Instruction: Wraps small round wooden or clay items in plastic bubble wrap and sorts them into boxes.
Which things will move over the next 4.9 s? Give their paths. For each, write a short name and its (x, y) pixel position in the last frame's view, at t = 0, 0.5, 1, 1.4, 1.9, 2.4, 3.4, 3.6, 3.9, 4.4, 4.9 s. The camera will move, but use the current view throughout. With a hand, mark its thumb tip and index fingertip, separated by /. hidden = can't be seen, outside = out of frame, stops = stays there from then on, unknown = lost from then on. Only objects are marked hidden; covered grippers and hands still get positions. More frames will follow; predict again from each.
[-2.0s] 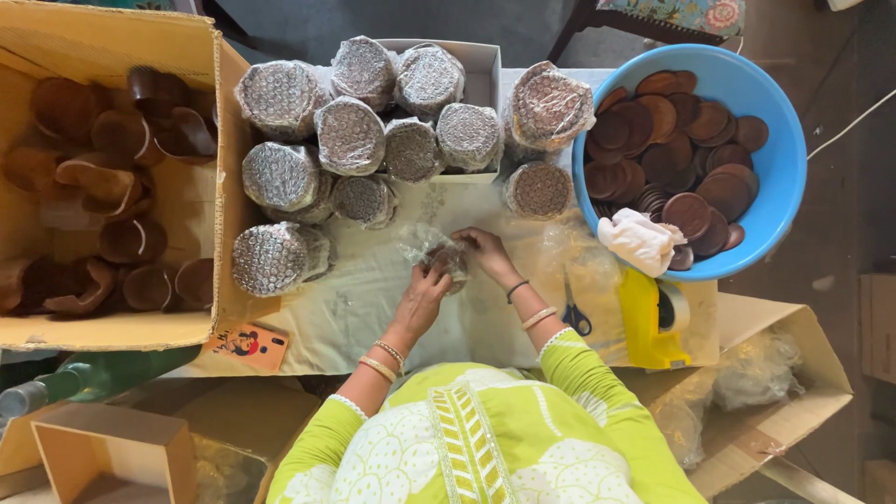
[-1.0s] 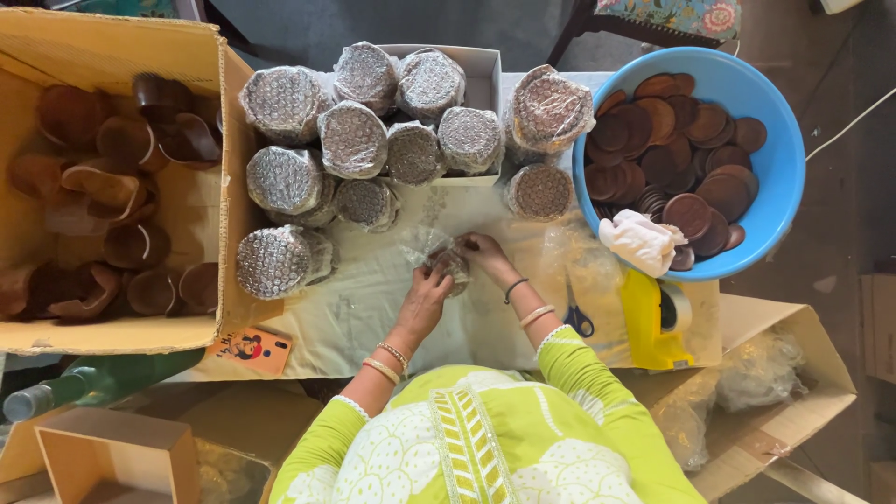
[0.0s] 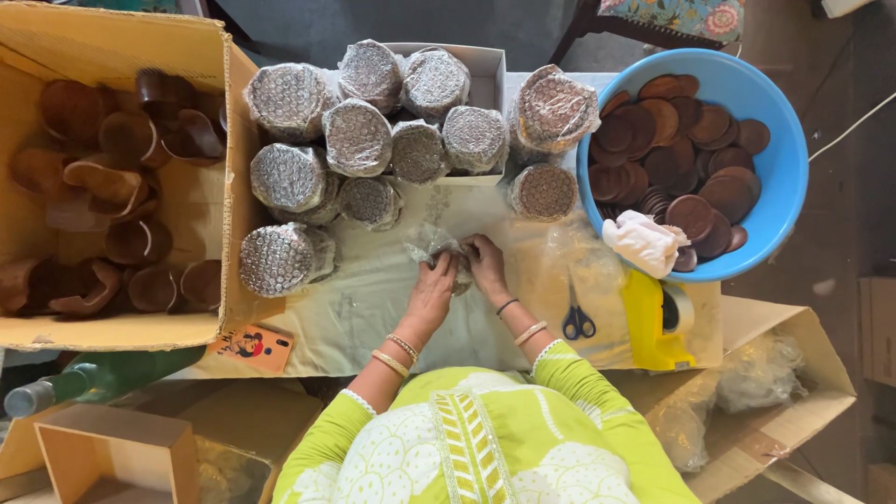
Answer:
right hand: (465, 247)/(464, 243) (467, 267)/(458, 254) (468, 277)/(457, 255) (463, 277)/(452, 255) (467, 277)/(451, 259) (466, 276)/(455, 260) (469, 270)/(463, 250) (464, 273)/(465, 247) (450, 278)/(454, 252) (454, 281)/(453, 258) (517, 288)/(515, 276)

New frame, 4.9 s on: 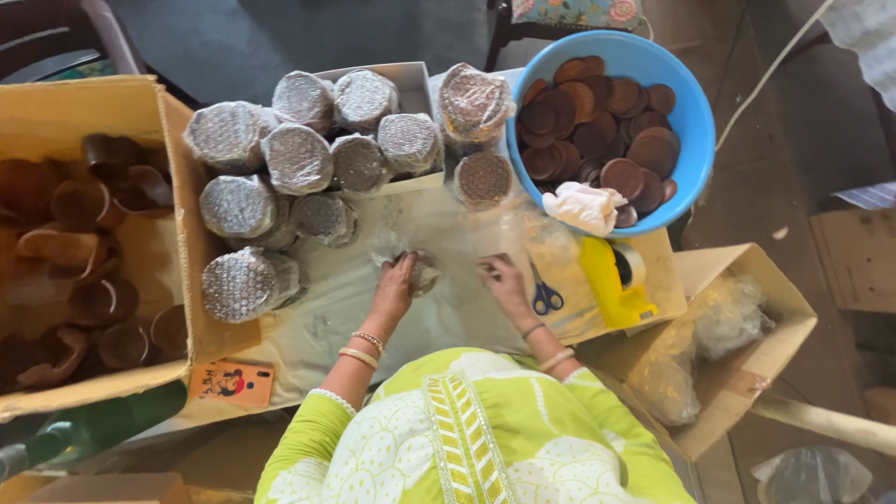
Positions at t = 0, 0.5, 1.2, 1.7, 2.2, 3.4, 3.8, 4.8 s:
right hand: (482, 272)/(478, 261) (676, 290)/(673, 285) (646, 293)/(650, 292) (657, 292)/(657, 298) (657, 308)/(664, 306) (657, 315)/(655, 317) (611, 341)/(612, 338) (430, 250)/(431, 247)

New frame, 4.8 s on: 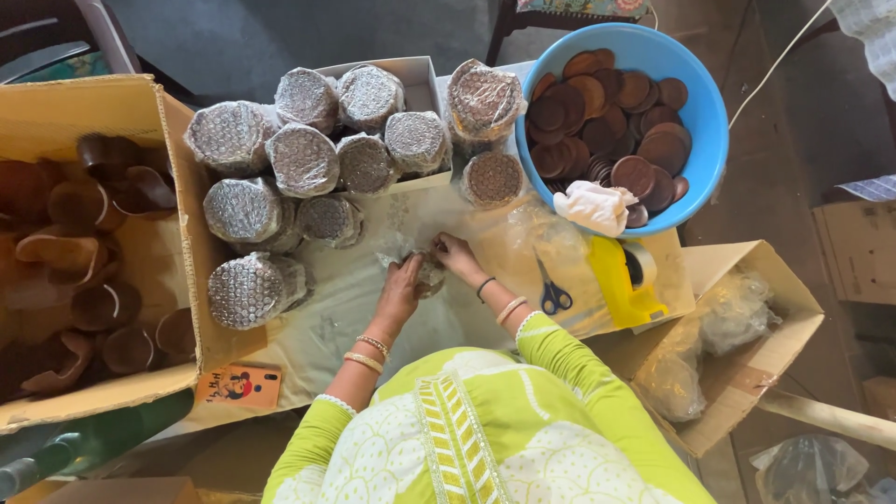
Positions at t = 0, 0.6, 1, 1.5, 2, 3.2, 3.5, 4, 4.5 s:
left hand: (421, 288)/(424, 255) (424, 288)/(422, 254) (423, 288)/(421, 254) (423, 287)/(421, 254) (422, 289)/(419, 255) (416, 296)/(416, 282) (412, 290)/(414, 282) (410, 281)/(412, 271) (410, 298)/(404, 285)
right hand: (433, 247)/(435, 244) (438, 257)/(433, 249) (440, 262)/(427, 251) (449, 280)/(444, 263) (431, 280)/(427, 270) (428, 275)/(416, 252) (430, 276)/(413, 262) (423, 288)/(416, 271) (425, 284)/(419, 271)

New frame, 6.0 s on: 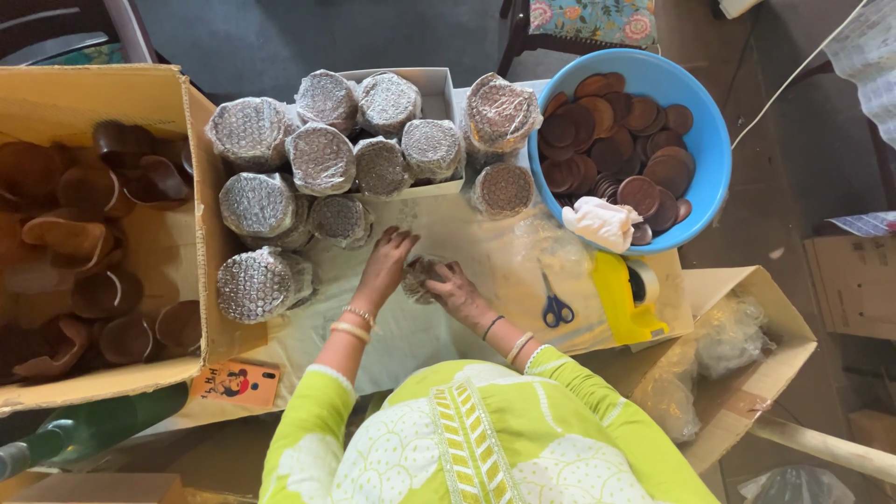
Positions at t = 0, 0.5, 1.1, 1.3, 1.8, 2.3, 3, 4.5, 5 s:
left hand: (406, 256)/(416, 235) (405, 257)/(414, 255) (400, 250)/(417, 246) (409, 243)/(421, 245) (417, 250)/(419, 253) (420, 261)/(421, 247) (427, 297)/(433, 281) (435, 308)/(432, 286) (422, 301)/(424, 280)
right hand: (433, 295)/(424, 285) (433, 295)/(422, 283) (435, 295)/(425, 284) (434, 294)/(424, 283) (434, 293)/(426, 281) (434, 293)/(425, 281) (437, 290)/(427, 261) (435, 289)/(421, 268) (433, 291)/(427, 276)

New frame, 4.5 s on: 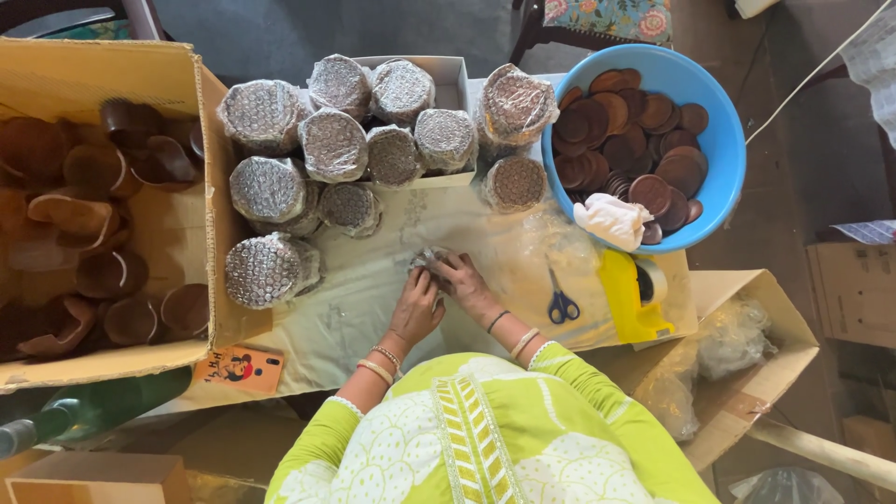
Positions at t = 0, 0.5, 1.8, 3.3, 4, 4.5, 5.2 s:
left hand: (440, 302)/(438, 280) (427, 295)/(429, 273) stops
right hand: (440, 282)/(427, 261) (438, 285)/(433, 270) (437, 288)/(430, 263) (440, 290)/(437, 284) (441, 285)/(439, 282) (441, 282)/(439, 280) (440, 286)/(435, 273)

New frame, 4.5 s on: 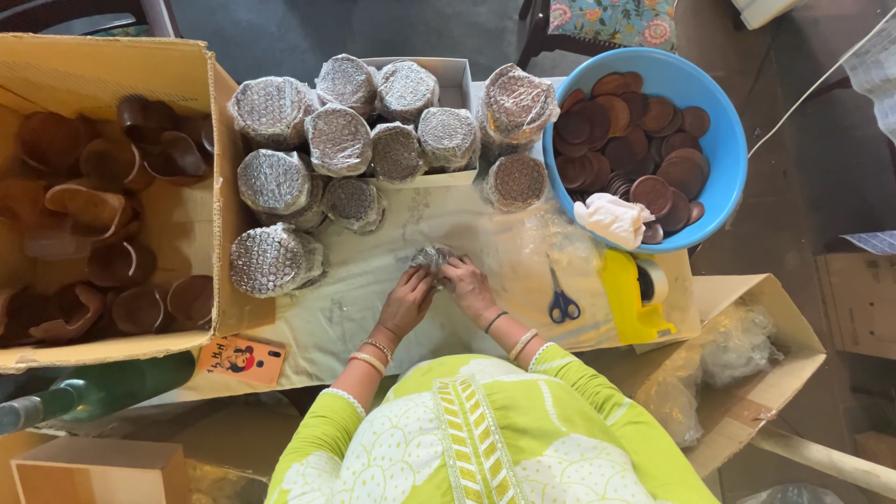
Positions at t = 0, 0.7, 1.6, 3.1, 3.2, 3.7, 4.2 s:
right hand: (445, 279)/(443, 277) (444, 283)/(439, 270) (689, 305)/(701, 301) (680, 332)/(683, 331) (677, 333)/(680, 331) (664, 338)/(667, 338) (636, 361)/(641, 360)

